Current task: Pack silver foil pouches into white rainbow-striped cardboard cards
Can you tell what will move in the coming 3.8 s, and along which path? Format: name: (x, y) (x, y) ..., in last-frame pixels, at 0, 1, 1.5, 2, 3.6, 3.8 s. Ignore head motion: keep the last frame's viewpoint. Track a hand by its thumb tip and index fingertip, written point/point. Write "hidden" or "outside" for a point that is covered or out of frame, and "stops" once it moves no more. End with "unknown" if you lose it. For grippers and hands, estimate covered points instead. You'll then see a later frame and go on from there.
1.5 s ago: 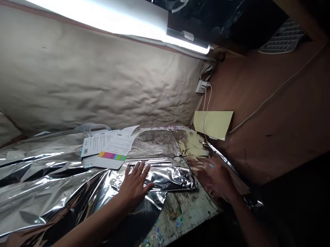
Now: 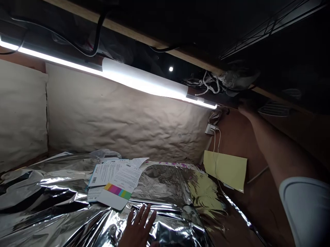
folded silver foil pouch: (170, 223) outside outside outside outside outside
left hand: (158, 245)/(156, 213) outside/(158, 242) outside outside outside/(155, 246) outside
right hand: (249, 95)/(241, 98) outside outside outside outside outside

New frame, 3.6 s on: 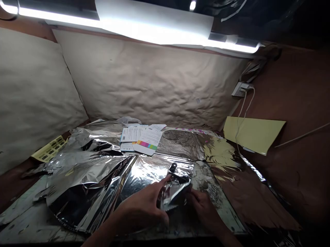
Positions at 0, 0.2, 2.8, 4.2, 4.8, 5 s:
folded silver foil pouch: (175, 192) (181, 188) (192, 186) hidden (197, 173) (191, 171)
white rainbow-striped cardboard card: (149, 140) (149, 140) (149, 140) (180, 178) (163, 165) (162, 163)
left hand: (166, 222)/(170, 178) (171, 194)/(175, 180) (174, 188)/(173, 163) (171, 197)/(177, 156) (168, 183)/(175, 155) (169, 180)/(178, 156)
right hand: (188, 193)/(185, 200) (186, 191)/(187, 196) (191, 184)/(190, 180) unknown

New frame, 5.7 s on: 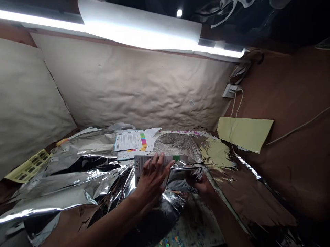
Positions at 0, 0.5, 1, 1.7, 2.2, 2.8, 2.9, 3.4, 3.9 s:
folded silver foil pouch: (185, 179) (186, 179) (182, 188) (192, 173) (191, 170) (180, 168) (179, 168) hidden hidden
white rainbow-striped cardboard card: (157, 170) (159, 172) (164, 173) (157, 169) stops
left hand: (165, 184)/(173, 161) (165, 184)/(175, 164) (168, 188)/(180, 169) (167, 186)/(172, 160) (167, 182)/(172, 161) (165, 182)/(170, 158) (165, 183)/(170, 158) (165, 184)/(170, 159) (170, 187)/(165, 154)
right hand: (186, 179)/(184, 169) (189, 182)/(186, 174) (185, 194)/(181, 188) (192, 171)/(190, 169) (191, 168)/(192, 166) (178, 165)/(176, 169) (177, 168)/(172, 170) (177, 164)/(169, 170) (173, 175)/(165, 170)

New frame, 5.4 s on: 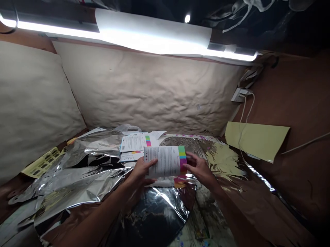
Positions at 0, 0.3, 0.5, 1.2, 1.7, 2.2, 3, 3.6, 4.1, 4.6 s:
white rainbow-striped cardboard card: (165, 161) (168, 170) (168, 198) (162, 217) (164, 227) (169, 233) (166, 236) (162, 231) (150, 208) (146, 210)
right hand: (182, 165)/(183, 154) (184, 163)/(198, 148) (181, 176)/(182, 149) (171, 184)/(167, 171) (175, 186)/(170, 185) (171, 207)/(169, 199) (171, 199)/(171, 198) (169, 195)/(170, 191) (166, 178)/(164, 177) (162, 181)/(156, 176)

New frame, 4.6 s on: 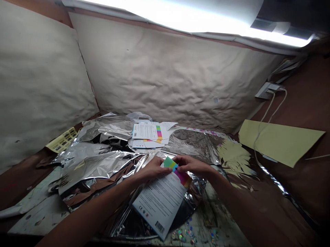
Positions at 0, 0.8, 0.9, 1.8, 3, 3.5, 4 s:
white rainbow-striped cardboard card: (162, 196) (170, 172) (178, 165) (91, 110) (92, 140) stops
large silver foil pouch: (98, 165) (98, 165) (98, 165) (108, 181) hidden (221, 209) (208, 227)
left hand: (173, 170)/(173, 171) (172, 167)/(172, 164) (171, 170)/(171, 165) (78, 110)/(80, 110) (104, 140)/(107, 131) (182, 240)/(188, 210) outside/(166, 207)
right hand: (176, 171)/(170, 166) (192, 156)/(187, 158) (196, 153)/(191, 153) (164, 160)/(161, 160) unknown

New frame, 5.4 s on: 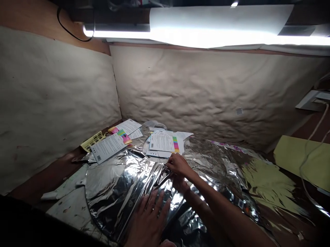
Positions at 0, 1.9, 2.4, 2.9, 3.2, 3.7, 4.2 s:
large silver foil pouch: (204, 196) (314, 244) (268, 212) (277, 223) (281, 224) (289, 238) (240, 223)
left hand: (171, 244)/(170, 200) (194, 228)/(197, 204) (248, 182)/(250, 189) unknown
right hand: (166, 164)/(168, 167) outside (296, 239)/(307, 222) outside outside outside unknown

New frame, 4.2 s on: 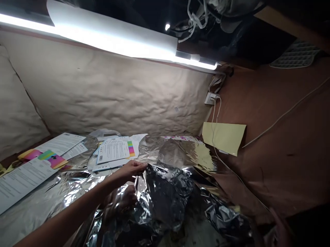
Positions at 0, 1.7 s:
large silver foil pouch: (175, 197) (152, 177)
left hand: (150, 163)/(147, 173) (111, 192)/(113, 187)

